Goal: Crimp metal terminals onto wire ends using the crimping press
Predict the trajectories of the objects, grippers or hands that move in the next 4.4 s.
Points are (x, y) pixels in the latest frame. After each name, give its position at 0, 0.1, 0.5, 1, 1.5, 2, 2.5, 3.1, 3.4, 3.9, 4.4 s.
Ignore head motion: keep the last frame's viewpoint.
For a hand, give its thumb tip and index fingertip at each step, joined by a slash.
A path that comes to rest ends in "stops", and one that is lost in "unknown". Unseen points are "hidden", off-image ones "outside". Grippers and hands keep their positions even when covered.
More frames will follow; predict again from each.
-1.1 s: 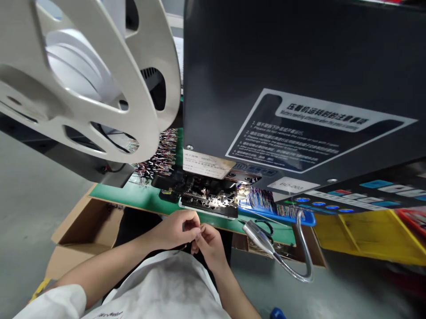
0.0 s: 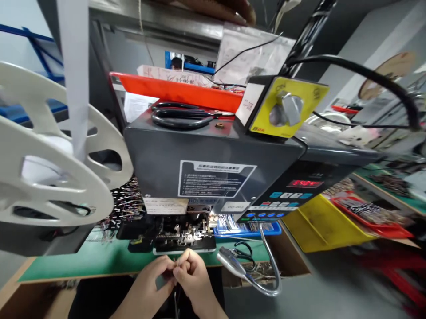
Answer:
black multi-wire cable: (175, 271) (177, 273) (183, 271) (182, 260) (187, 257) (187, 254) (187, 253) stops
left hand: (179, 272)/(175, 280) (181, 272)/(180, 279) (183, 271)/(186, 275) (182, 261)/(184, 263) (188, 259)/(189, 267) (190, 254)/(193, 255) (186, 255)/(191, 252) stops
right hand: (174, 267)/(182, 269) (175, 269)/(184, 271) (187, 263)/(190, 272) (184, 257)/(187, 257) (184, 255)/(186, 254) (191, 244)/(191, 250) (192, 246)/(189, 240) (191, 244)/(188, 242) (190, 245)/(189, 243) (191, 245)/(191, 249) (190, 246)/(187, 243)

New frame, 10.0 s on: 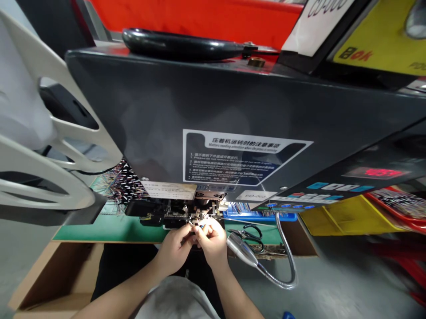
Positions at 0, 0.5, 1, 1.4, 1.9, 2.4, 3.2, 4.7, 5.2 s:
left hand: (194, 235)/(193, 242) (190, 235)/(195, 239) (193, 235)/(197, 237) (193, 234)/(198, 237) (191, 234)/(198, 234) (192, 235)/(199, 236) (191, 234)/(199, 234) (194, 236)/(198, 239) (189, 235)/(194, 239)

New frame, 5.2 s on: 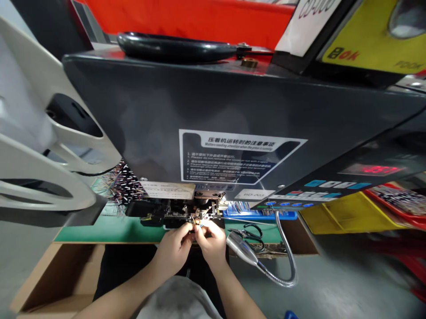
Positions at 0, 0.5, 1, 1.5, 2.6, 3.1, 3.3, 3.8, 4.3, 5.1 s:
black multi-wire cable: hidden hidden hidden hidden hidden hidden hidden (126, 253) (156, 260) (166, 262)
left hand: (190, 234)/(195, 238) (191, 234)/(197, 237) (189, 234)/(196, 237) (192, 235)/(199, 234) (162, 274)/(172, 266) (119, 208)/(117, 200) (116, 202)/(114, 194) (121, 259)/(135, 248) (149, 263)/(164, 257) (164, 252)/(164, 260)

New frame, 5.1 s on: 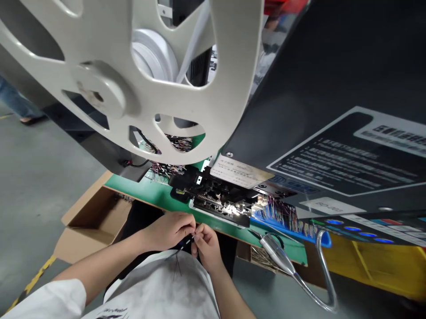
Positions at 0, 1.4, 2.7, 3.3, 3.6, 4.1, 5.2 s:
black multi-wire cable: (192, 236) (209, 227) (227, 220) (223, 217) stops
left hand: (194, 227)/(193, 233) (211, 229)/(209, 231) (230, 224)/(225, 224) (223, 223)/(225, 224) (222, 221)/(226, 222) (222, 222)/(224, 225) (221, 222)/(226, 221)
right hand: (194, 233)/(196, 237) (215, 227)/(215, 235) (231, 218)/(231, 220) (229, 217)/(225, 212) stops

